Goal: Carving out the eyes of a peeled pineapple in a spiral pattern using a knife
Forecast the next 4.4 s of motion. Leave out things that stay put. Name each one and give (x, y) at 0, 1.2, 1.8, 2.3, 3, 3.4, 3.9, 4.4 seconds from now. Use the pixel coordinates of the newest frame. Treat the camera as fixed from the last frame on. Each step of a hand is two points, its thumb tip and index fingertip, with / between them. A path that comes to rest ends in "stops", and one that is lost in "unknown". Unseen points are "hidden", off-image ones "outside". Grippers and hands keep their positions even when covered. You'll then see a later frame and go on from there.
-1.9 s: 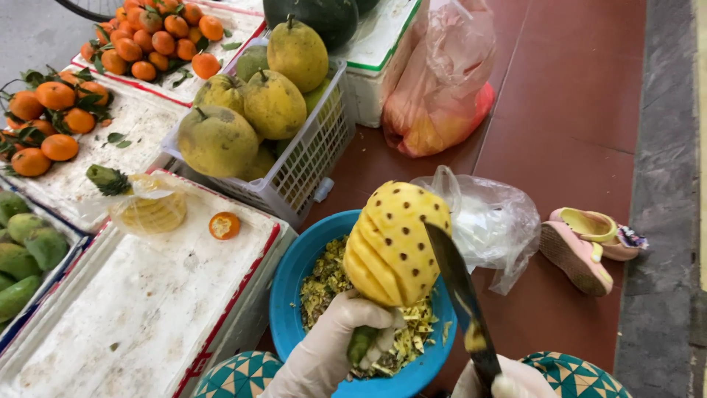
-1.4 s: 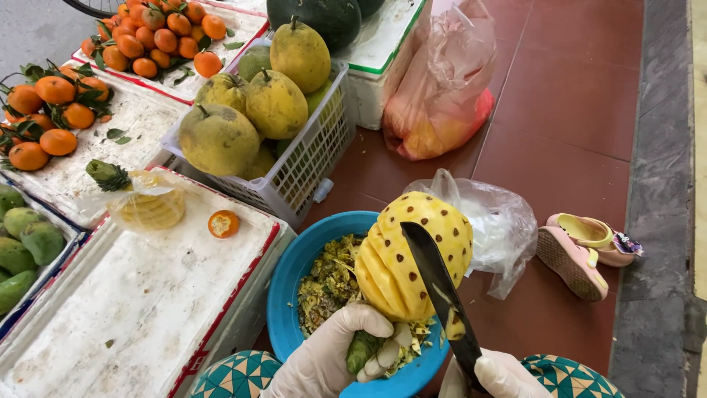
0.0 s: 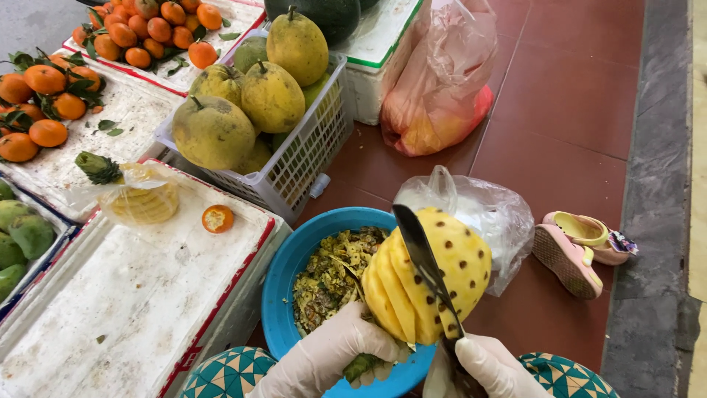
peeled yellow pineapple: (426, 276) (406, 254) (402, 255) (399, 251) (379, 246) (340, 238) (319, 240) (313, 229)
large dark-bladed knife: (435, 285) (432, 315) (424, 300) (427, 291) (441, 284) (415, 270) (412, 269) (389, 288)
left hand: (404, 355)/(404, 358) (391, 330)/(387, 307) (395, 323)/(384, 286) (389, 317)/(378, 286) (376, 323)/(369, 302) (346, 309)/(344, 302) (307, 315)/(327, 310) (310, 301)/(327, 304)
right hand: (463, 346)/(424, 333) (455, 371)/(454, 372) (443, 356)/(442, 374) (445, 345)/(436, 368) (450, 343)/(420, 356) (413, 306)/(393, 334) (416, 299)/(380, 330) (380, 308)/(402, 313)

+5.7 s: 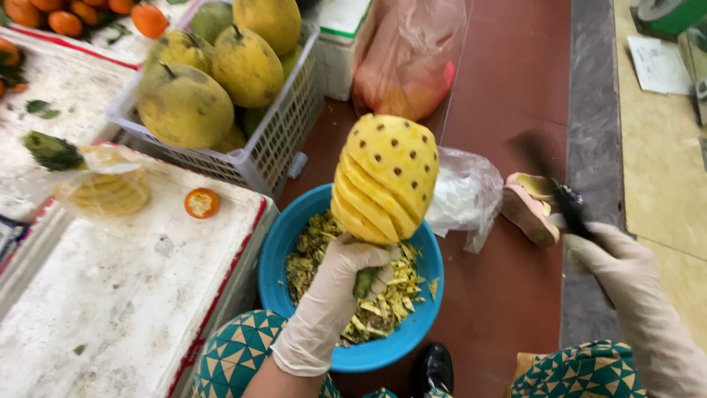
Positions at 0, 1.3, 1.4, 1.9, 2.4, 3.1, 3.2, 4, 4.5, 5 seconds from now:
peeled yellow pineapple: (384, 180) (367, 185) (366, 184) (372, 190) (374, 188) (373, 186) (374, 186) (371, 181) (352, 173) (373, 187)
large dark-bladed knife: (558, 193) (407, 232) (404, 231) (402, 223) (427, 223) (434, 194) (435, 194) (473, 183) (431, 262) (412, 224)
left hand: (391, 255)/(396, 257) (377, 231)/(357, 204) (374, 231)/(355, 205) (375, 236)/(345, 201) (380, 233)/(365, 210) (377, 229)/(361, 199) (376, 228)/(360, 198) (369, 231)/(355, 197) (353, 226)/(337, 193) (368, 254)/(356, 239)
right hand: (566, 244)/(571, 242) (429, 287)/(428, 293) (425, 286)/(431, 295) (423, 283)/(423, 295) (444, 283)/(426, 297) (463, 249)/(428, 275) (464, 249)/(427, 272) (497, 245)/(460, 290) (456, 309)/(453, 326) (438, 271)/(447, 292)

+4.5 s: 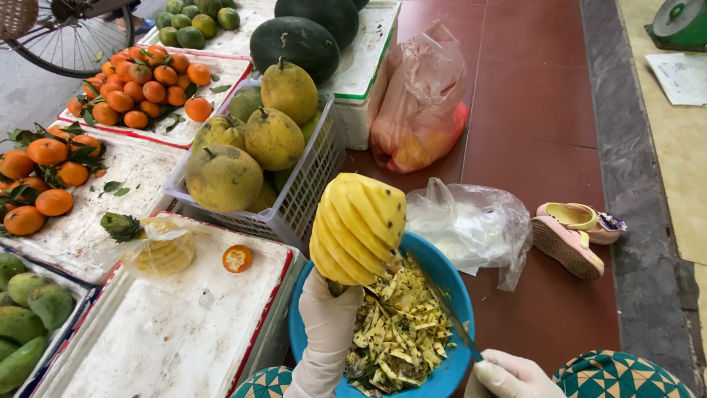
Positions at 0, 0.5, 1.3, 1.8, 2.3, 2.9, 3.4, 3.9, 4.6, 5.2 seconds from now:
peeled yellow pineapple: (358, 229) (379, 241) (386, 246) (384, 246) (384, 247) (402, 258) (375, 243) (370, 247) (366, 254) (372, 255)
large dark-bladed knife: (446, 310) (418, 274) (412, 263) (426, 261) (425, 258) (434, 233) (424, 268) (419, 273) (411, 281) (410, 258)
left hand: (362, 278)/(345, 248) (377, 306)/(366, 291) (385, 300)/(373, 275) (382, 310)/(368, 286) (377, 314)/(369, 286) (392, 310)/(385, 282) (383, 293)/(365, 270) (377, 298)/(358, 266) (367, 337)/(350, 316) unknown
right hand: (475, 359)/(474, 378) (445, 321)/(458, 343) (435, 311)/(442, 338) (459, 308)/(438, 353) (457, 307)/(419, 321) (463, 280)/(438, 340) (446, 323)/(460, 346) (442, 327)/(455, 345) (437, 338)/(457, 348) (441, 321)/(436, 328)

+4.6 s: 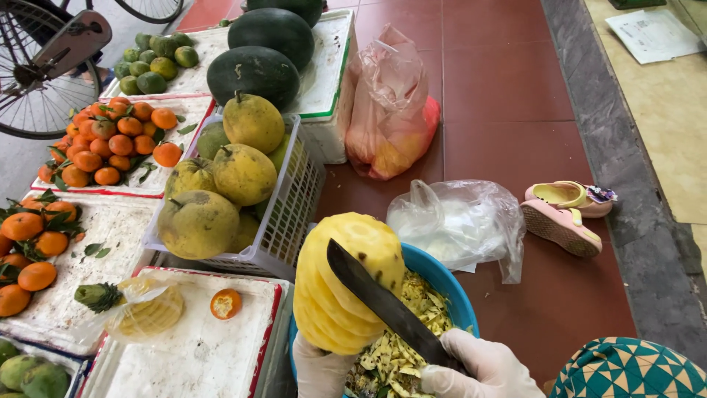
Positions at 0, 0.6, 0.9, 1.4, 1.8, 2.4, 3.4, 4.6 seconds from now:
peeled yellow pineapple: (348, 283) (357, 281) (361, 280) (362, 283) (366, 285) (378, 282) (373, 291) (382, 299)
large dark-bladed knife: (392, 311) (384, 290) (414, 287) (417, 283) (420, 279) (480, 246) (417, 316) (434, 294)
right hand: (426, 369)/(450, 376) (422, 358)/(421, 362) (466, 365)/(437, 353) unknown

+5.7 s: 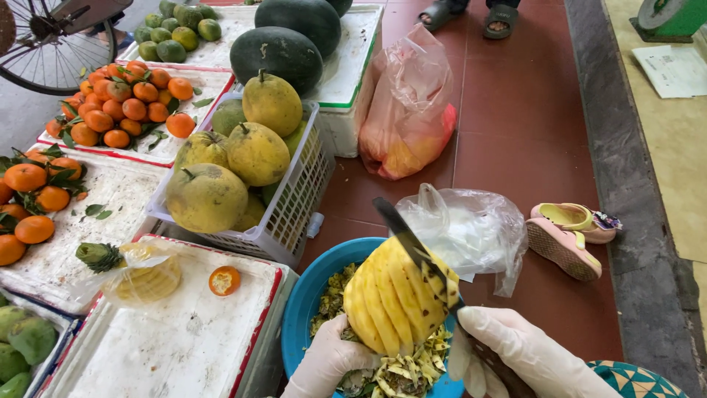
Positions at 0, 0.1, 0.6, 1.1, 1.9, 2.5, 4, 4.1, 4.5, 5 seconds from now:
peeled yellow pineapple: (399, 294) (395, 289) (361, 271) (345, 268) (363, 260) (394, 290) hidden (424, 298) (380, 277) (361, 270)
large dark-bladed knife: (429, 265) (441, 265) (431, 296) (446, 317) (464, 341) (541, 282) hidden hidden (473, 249) (463, 332)
left hand: (381, 361)/(381, 333) (377, 358)/(378, 330) (358, 338)/(352, 315) (352, 341)/(347, 329) (364, 339)/(361, 322) (389, 374)/(384, 365) unknown
right hand: (461, 308)/(461, 362) (475, 311)/(465, 341) (470, 347)/(469, 376) unknown

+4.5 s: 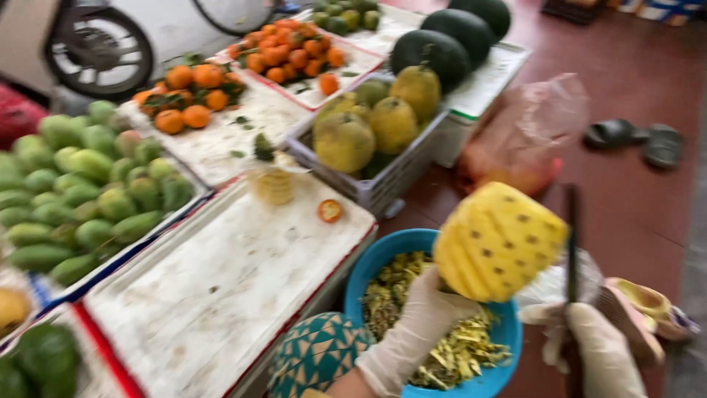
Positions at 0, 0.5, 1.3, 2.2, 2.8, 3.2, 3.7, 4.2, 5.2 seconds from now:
peeled yellow pineapple: (499, 242) (470, 238) (484, 250) (487, 256) (483, 259) (494, 268) (488, 256) (502, 269) (503, 273)
large dark-bladed knife: (572, 265) (591, 290) (505, 306) (508, 309) (503, 305) (510, 300) (549, 354) (533, 292) (534, 287)
left hand: (486, 303)/(473, 269) (454, 267)/(453, 253) (469, 311)/(461, 290) (475, 317)/(467, 296) (456, 319)/(460, 297) (471, 325)/(467, 298) (479, 303)/(466, 272) (476, 329)/(473, 315) (475, 328)/(471, 305)
right hand: (572, 248)/(540, 259) (603, 341)/(537, 354) (524, 359)/(518, 359) (529, 360)/(515, 352) (524, 355)/(516, 357) (528, 350)/(521, 359) (540, 359)/(526, 383) (551, 345)/(519, 379) (548, 338)/(513, 368)

